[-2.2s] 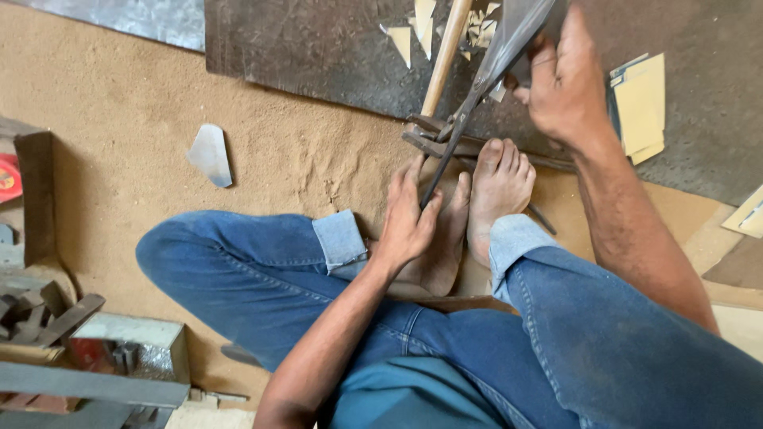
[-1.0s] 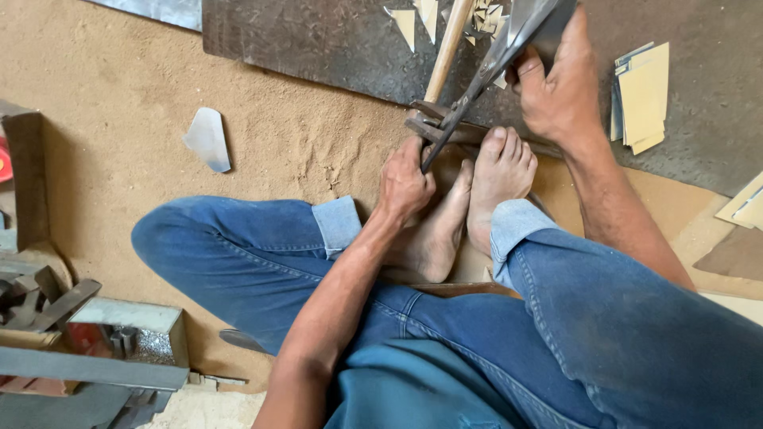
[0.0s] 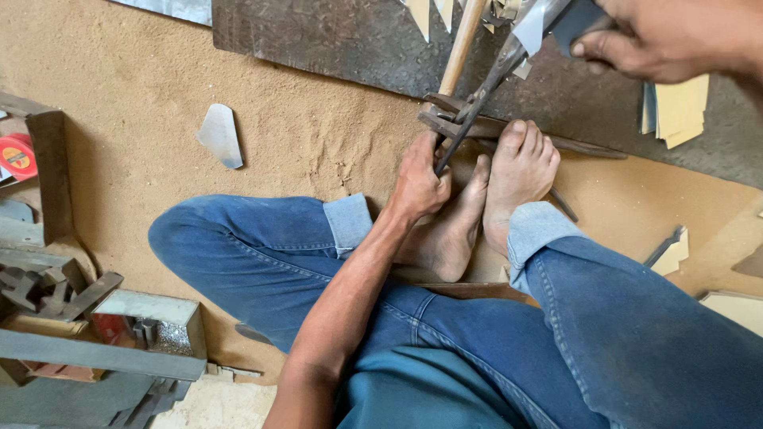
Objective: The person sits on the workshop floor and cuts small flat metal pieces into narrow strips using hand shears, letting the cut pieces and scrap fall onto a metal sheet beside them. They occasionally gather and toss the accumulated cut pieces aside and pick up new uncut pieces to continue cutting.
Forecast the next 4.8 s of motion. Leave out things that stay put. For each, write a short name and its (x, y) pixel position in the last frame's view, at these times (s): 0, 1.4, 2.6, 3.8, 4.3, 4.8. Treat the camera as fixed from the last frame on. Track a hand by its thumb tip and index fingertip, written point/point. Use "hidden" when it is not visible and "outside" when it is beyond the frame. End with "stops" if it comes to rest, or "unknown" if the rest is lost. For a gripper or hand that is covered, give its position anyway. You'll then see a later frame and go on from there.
large iron hand shears: (492, 79) (501, 41) stops
small flat metal piece: (575, 24) outside (213, 118) (223, 136) stops
small flat metal piece: hidden hidden hidden (628, 82) (556, 104) (555, 102)
left hand: (439, 166)/(439, 146) (441, 167)/(428, 125) (234, 138)/(190, 118) (487, 156)/(488, 116) (548, 68)/(559, 58) (542, 59)/(551, 48)
right hand: (578, 52)/(589, 55) (581, 17)/(579, 6) (501, 133)/(507, 120) (615, 106)/(659, 91) (586, 110)/(599, 96) (591, 108)/(599, 89)

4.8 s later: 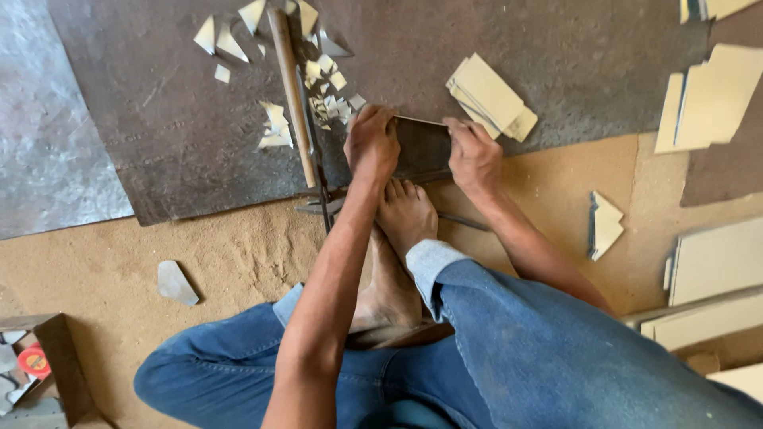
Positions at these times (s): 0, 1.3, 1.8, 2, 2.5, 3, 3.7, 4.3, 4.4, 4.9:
large iron hand shears: (310, 129) (357, 134) (364, 144) (372, 142) (360, 143) (371, 142) (380, 139) (380, 147) stops
small flat metal piece: (422, 143) (361, 63) (361, 97) (363, 97) (363, 105) (370, 98) (374, 98) (375, 111) stops
left hand: (391, 120)/(393, 110) (362, 247)/(353, 228) (367, 235)/(338, 209) (370, 237)/(348, 209) (371, 245)/(334, 216) (377, 240)/(341, 208) (367, 223)/(354, 201) (374, 230)/(356, 205) (376, 222)/(357, 204) (378, 233)/(350, 203)
right hand: (455, 134)/(449, 118) (362, 92)/(359, 79) (353, 110)/(352, 96) (361, 115)/(361, 103) (359, 122)/(350, 94) (362, 120)/(367, 106) (359, 117)/(362, 95) (361, 135)/(366, 113) (355, 132)/(361, 112) (365, 139)/(367, 120)

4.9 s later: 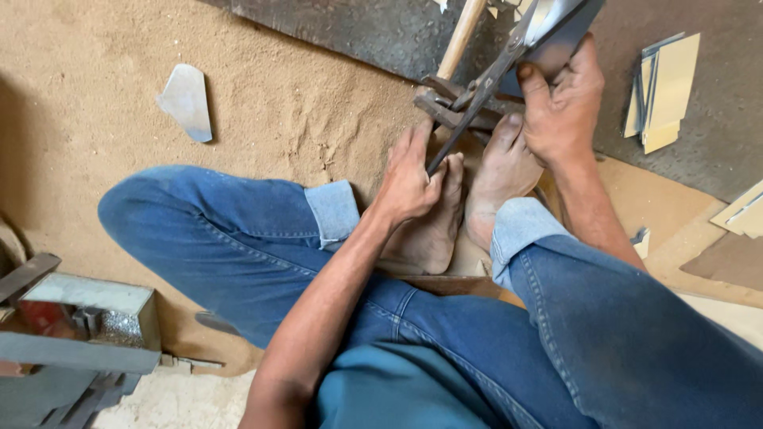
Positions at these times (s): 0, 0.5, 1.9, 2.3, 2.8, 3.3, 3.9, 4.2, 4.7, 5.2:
large iron hand shears: (492, 75) (491, 75) (496, 65) (494, 60) (501, 52) (495, 66) (494, 67) (492, 66) (493, 69) (495, 58)
small flat metal piece: (558, 42) (573, 52) (603, 40) (630, 22) outside (574, 14) (583, 21) (592, 15) (590, 24) (577, 27)
right hand: (522, 62)/(542, 41) (561, 69)/(565, 44) (577, 49)/(575, 40) (596, 26)/(590, 26) outside outside outside/(606, 6) (568, 19)/(584, 13) (572, 18)/(565, 27) outside

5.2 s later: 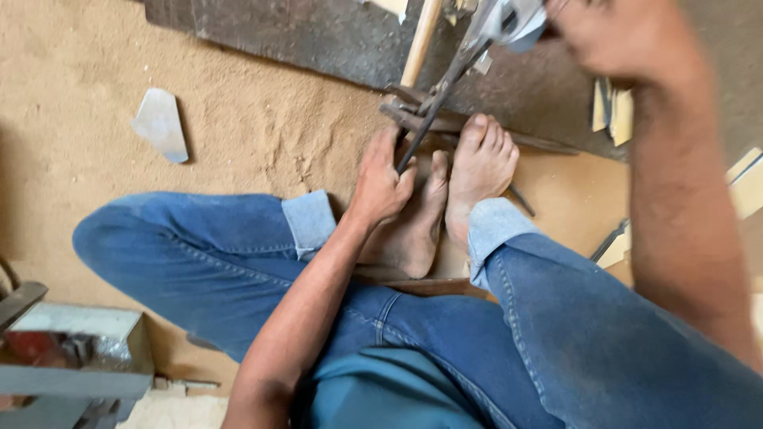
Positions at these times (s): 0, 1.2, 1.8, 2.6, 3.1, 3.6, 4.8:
large iron hand shears: (461, 62) (460, 70) (459, 75) (457, 81) (458, 80) (459, 74) (460, 63)
small flat metal piece: (531, 26) (521, 29) (500, 56) (509, 47) (520, 50) (576, 28) (568, 5)
right hand: outside (525, 18)/(531, 1) (513, 24)/(520, 33) (500, 52)/(503, 43) (518, 45)/(515, 48) (574, 14)/(571, 28) (567, 2)/(558, 7)

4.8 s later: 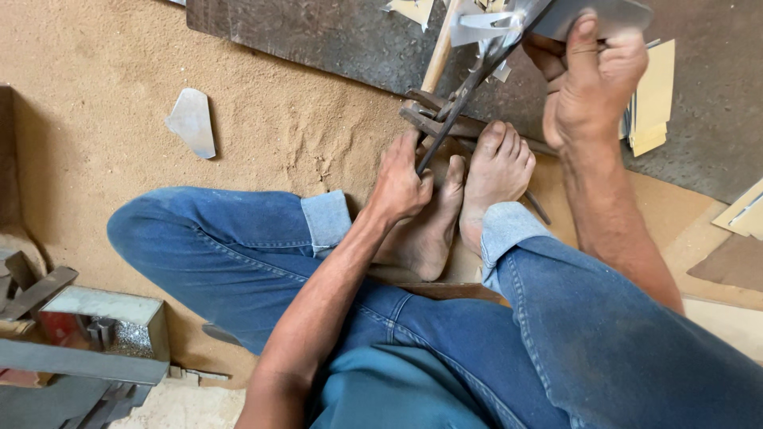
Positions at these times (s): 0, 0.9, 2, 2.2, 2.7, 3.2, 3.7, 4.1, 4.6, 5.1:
small flat metal piece: (590, 17) outside (554, 54) (522, 99) (374, 99) (192, 103) (170, 112) (179, 115) (191, 118) (191, 118)
small flat metal piece: hidden hidden hidden hidden hidden hidden (626, 92) (615, 79) (631, 77) (551, 120)
left hand: (424, 175)/(417, 132) (435, 175)/(416, 124) (427, 165)/(414, 137) (473, 148)/(472, 97) (370, 129)/(352, 91) (207, 122)/(168, 103) (183, 129)/(126, 102) (243, 119)/(189, 94) (307, 120)/(268, 90) (531, 148)/(566, 111)
right hand: (589, 14)/(580, 19) outside (551, 54)/(543, 50) (522, 97)/(513, 93) (479, 131)/(472, 112) (528, 127)/(523, 111) (614, 110)/(667, 83) (599, 97)/(660, 60) (618, 94)/(683, 56) (575, 105)/(606, 85)

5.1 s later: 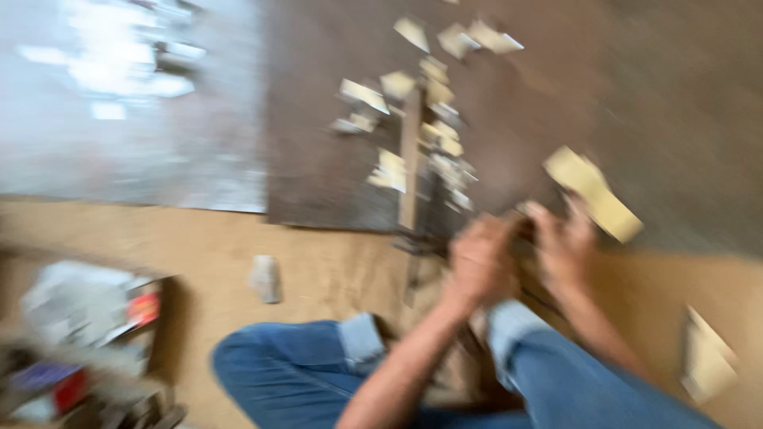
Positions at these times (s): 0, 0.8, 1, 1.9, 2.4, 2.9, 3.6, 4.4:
large iron hand shears: (426, 209) (426, 209) (426, 209) (426, 209) (426, 209) (426, 209) (444, 205) (447, 205)
small flat metal piece: (520, 224) (509, 207) (509, 207) (518, 218) (505, 237) (486, 190) (476, 157) (470, 170)
left hand: (508, 249)/(520, 216) (485, 188)/(496, 169) (487, 182)/(489, 173) (478, 228)/(489, 186) (468, 240)/(488, 199) (426, 223)/(422, 185) (433, 288)/(416, 257) (442, 293)/(417, 258)
right hand: (536, 209)/(563, 187) (541, 199)/(534, 192) (543, 198)/(537, 192) (549, 228)/(543, 211) (528, 251)/(514, 231) (487, 211)/(478, 195) (465, 180)/(464, 165) (465, 182)/(461, 169)

